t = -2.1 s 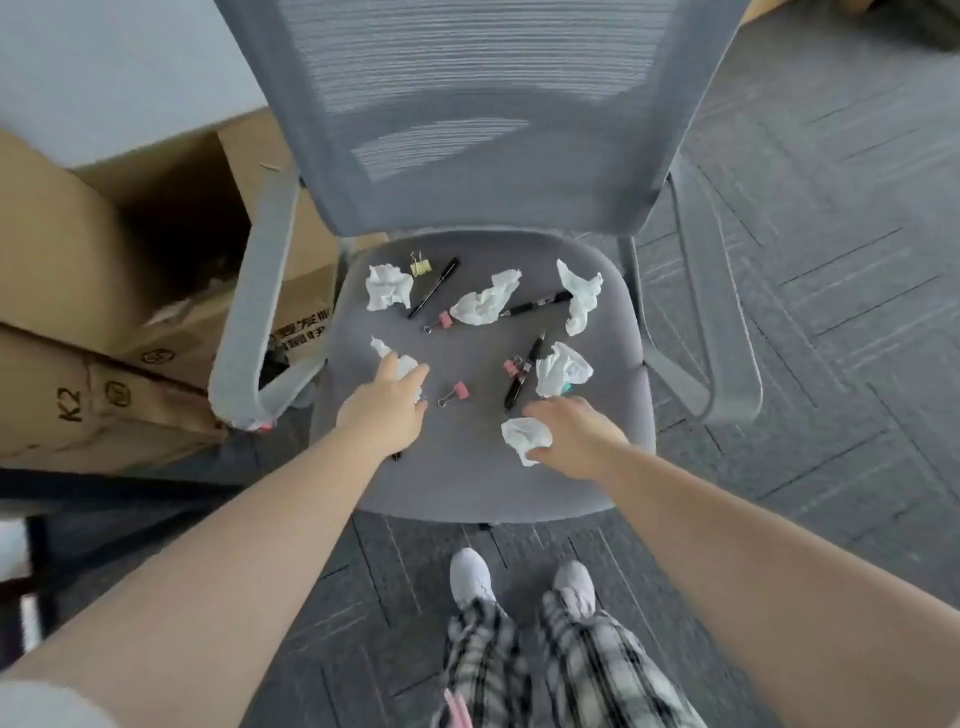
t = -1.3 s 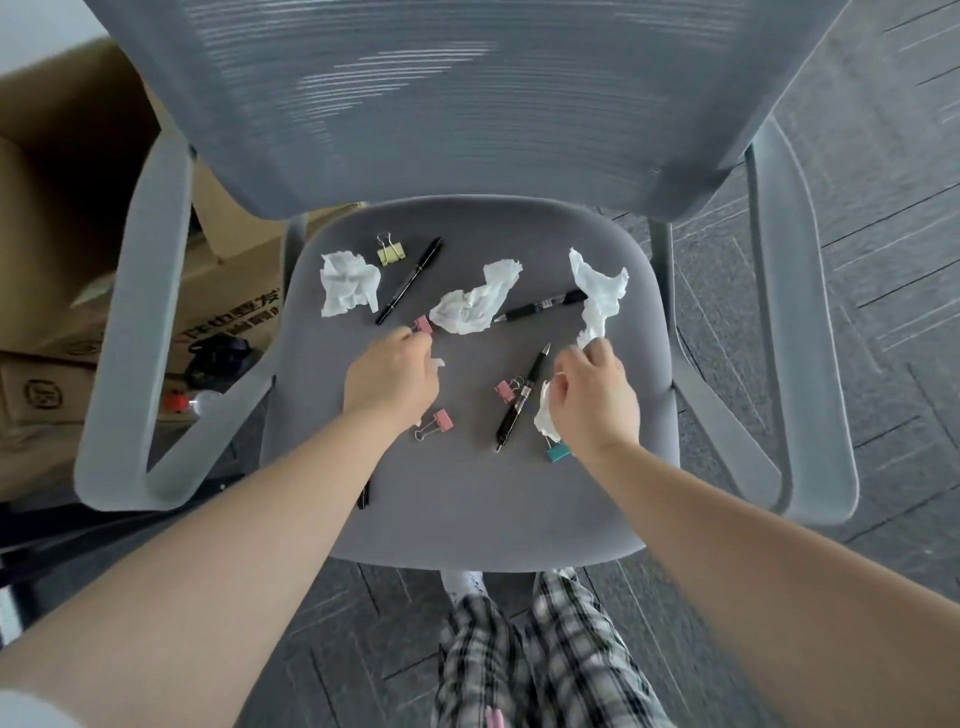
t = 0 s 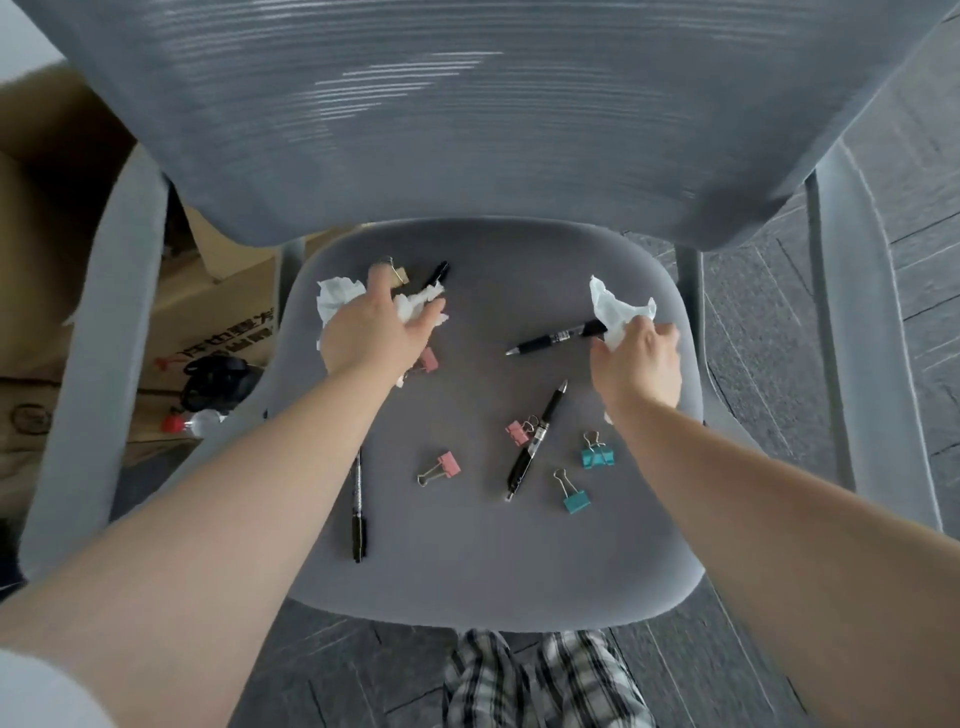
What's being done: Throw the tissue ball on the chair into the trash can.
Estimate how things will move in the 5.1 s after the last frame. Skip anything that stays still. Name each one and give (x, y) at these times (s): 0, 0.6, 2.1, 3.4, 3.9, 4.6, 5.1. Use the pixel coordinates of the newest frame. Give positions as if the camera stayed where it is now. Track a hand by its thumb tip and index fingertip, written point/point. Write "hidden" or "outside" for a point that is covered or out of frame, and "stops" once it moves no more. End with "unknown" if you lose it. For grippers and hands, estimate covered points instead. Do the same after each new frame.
crumpled white tissue: (339, 299) (378, 314) outside outside outside outside outside
crumpled white tissue: (617, 311) (568, 326) outside outside outside outside outside
left hand: (433, 297)/(386, 275) (372, 331)/(360, 316) outside outside outside outside outside
right hand: (606, 338)/(630, 336) (582, 342)/(590, 327) outside outside outside outside outside

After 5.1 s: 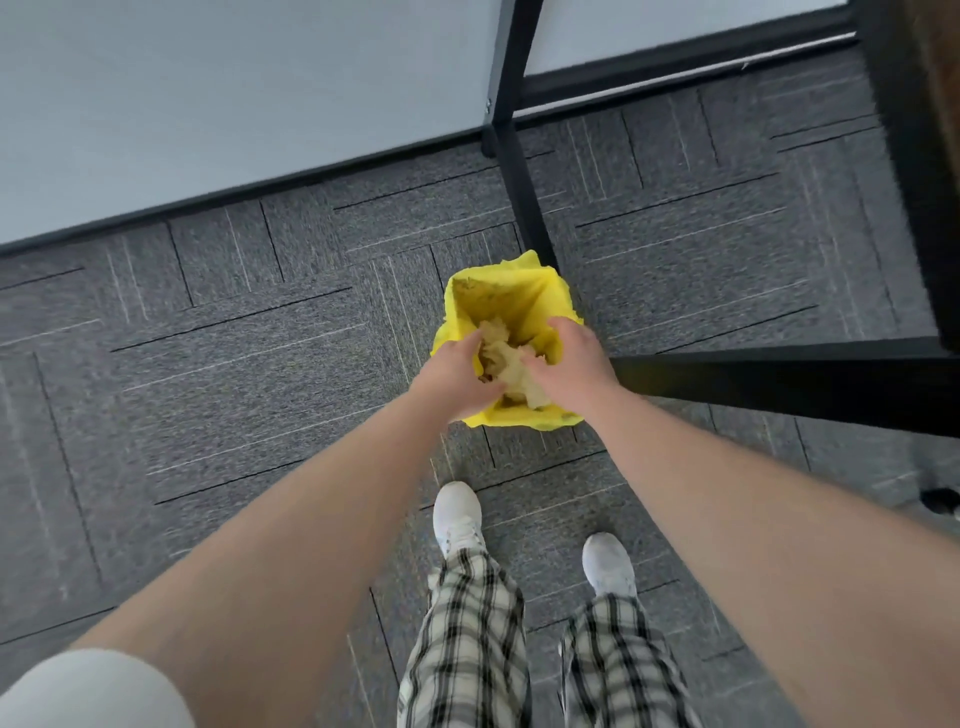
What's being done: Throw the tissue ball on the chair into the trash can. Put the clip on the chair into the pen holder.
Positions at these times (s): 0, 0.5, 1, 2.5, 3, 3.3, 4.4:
left hand: (505, 380)/(480, 322) (583, 511)/(559, 407) outside outside outside outside outside
right hand: (524, 344)/(552, 313) (630, 510)/(645, 431) outside outside outside outside outside

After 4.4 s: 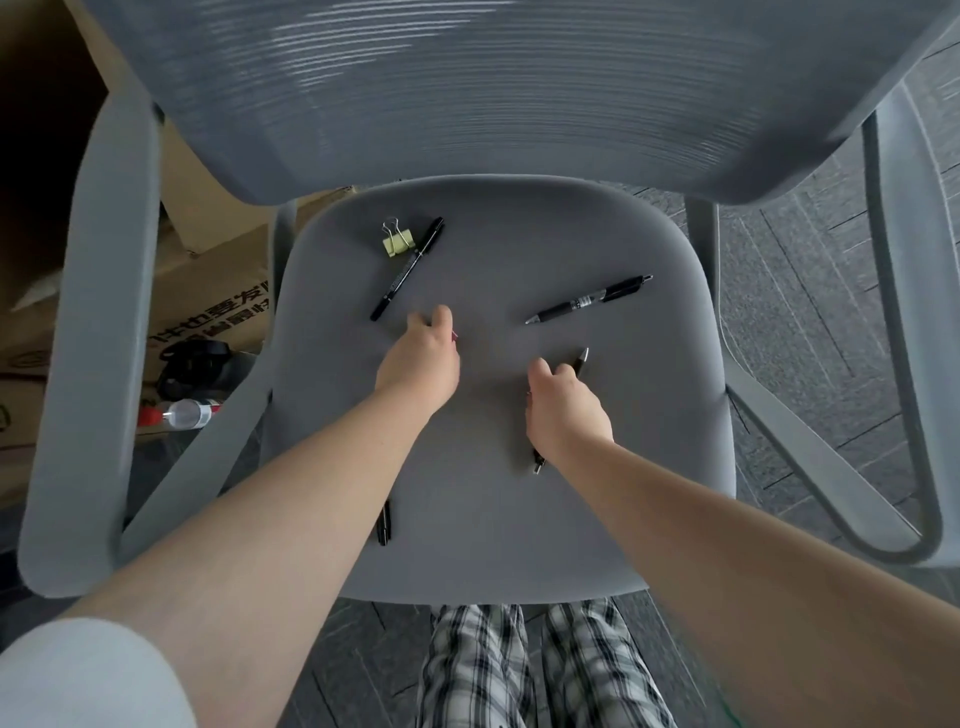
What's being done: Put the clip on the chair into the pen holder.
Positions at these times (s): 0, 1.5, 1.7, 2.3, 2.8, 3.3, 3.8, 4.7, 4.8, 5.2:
yellow binder clip: (398, 240) (419, 277) (411, 287) (280, 646) hidden hidden hidden hidden hidden hidden
pink binder clip: hidden hidden hidden (410, 508) outside hidden hidden hidden hidden hidden
left hand: (445, 341)/(435, 328) (413, 257)/(397, 273) (404, 268)/(383, 283) (268, 596)/(246, 638) unknown
right hand: (549, 402)/(544, 389) (511, 339)/(512, 334) (510, 336)/(508, 329) (413, 518)/(415, 508) unknown

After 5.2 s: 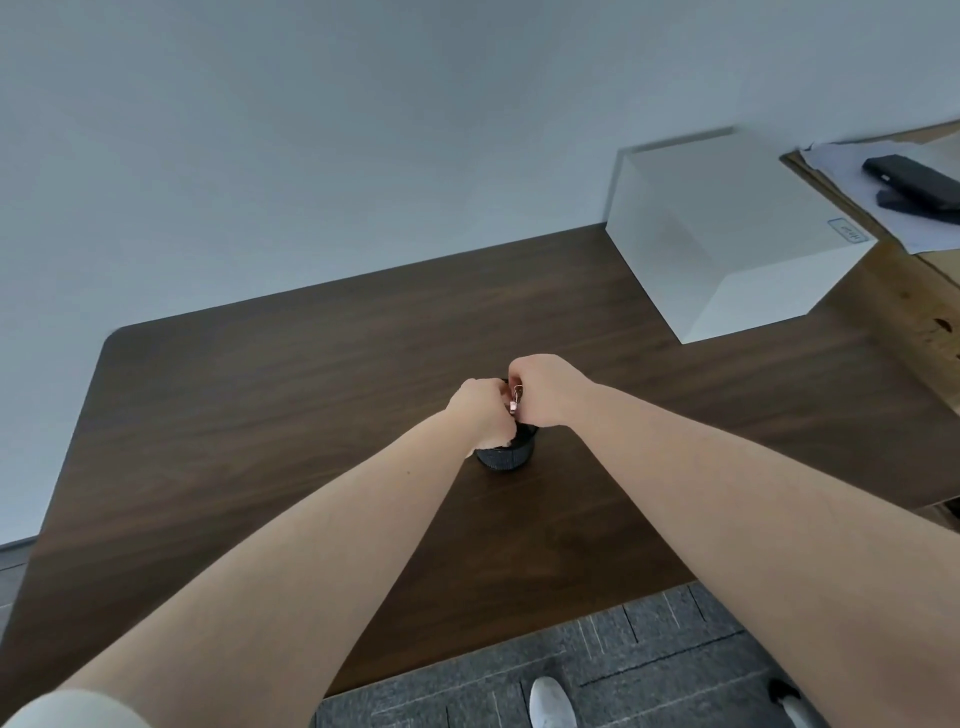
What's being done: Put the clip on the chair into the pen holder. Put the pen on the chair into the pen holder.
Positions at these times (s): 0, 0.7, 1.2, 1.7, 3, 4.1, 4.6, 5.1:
left hand: (506, 426)/(506, 408) (480, 424)/(475, 389) (543, 489)/(545, 430) outside/(896, 653) outside outside outside outside
right hand: (515, 402)/(516, 394) (500, 408)/(491, 381) (603, 498)/(603, 452) outside outside outside outside outside

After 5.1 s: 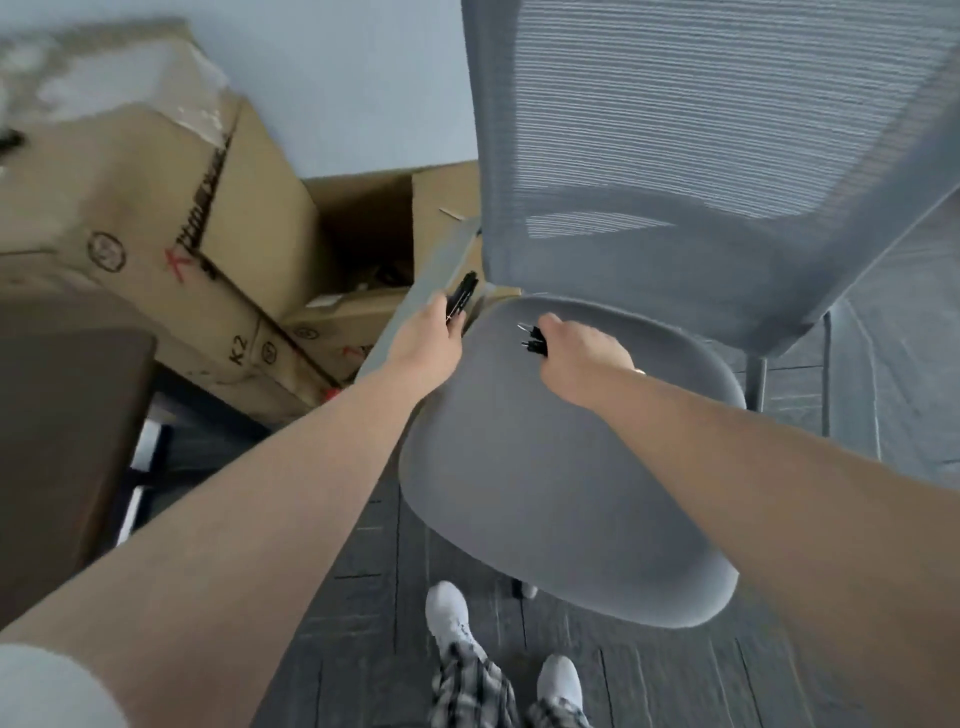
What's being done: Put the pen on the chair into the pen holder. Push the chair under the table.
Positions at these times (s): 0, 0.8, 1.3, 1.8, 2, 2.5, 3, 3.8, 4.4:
black capped pen: (459, 300) outside outside outside outside outside stops
black capped pen: (465, 294) outside outside outside outside outside hidden hidden hidden
black click pen: (535, 345) outside outside outside outside outside outside stops
black click pen: (535, 333) outside outside outside outside outside outside stops
left hand: (460, 308)/(450, 314) outside outside outside outside outside outside (679, 588)/(590, 486) (939, 525)/(852, 436)
right hand: (561, 352)/(553, 345) outside outside outside outside outside outside (797, 547)/(807, 440) (909, 426)/(900, 353)

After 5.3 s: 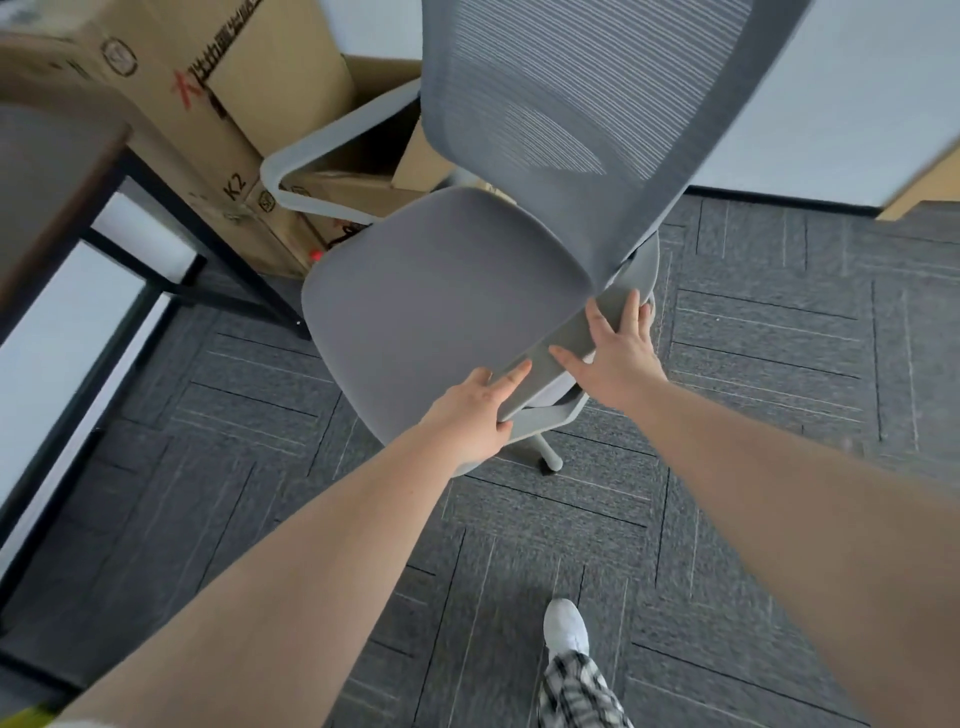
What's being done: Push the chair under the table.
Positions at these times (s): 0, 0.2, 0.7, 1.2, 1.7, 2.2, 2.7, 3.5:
gray mesh office chair: (454, 300) (457, 301) (443, 340) (378, 377) (343, 391) (340, 381) (277, 360) (263, 363)
left hand: (512, 415)/(527, 352) (470, 432)/(494, 373) (311, 547)/(357, 500) (173, 652)/(217, 598) (70, 698)/(101, 649) (31, 665)/(69, 607) outside outside
right hand: (553, 344)/(595, 291) (524, 376)/(573, 323) (383, 512)/(457, 465) (247, 624)/(322, 561) (206, 687)/(298, 607) (126, 682)/(224, 620) outside/(85, 577) outside/(14, 588)

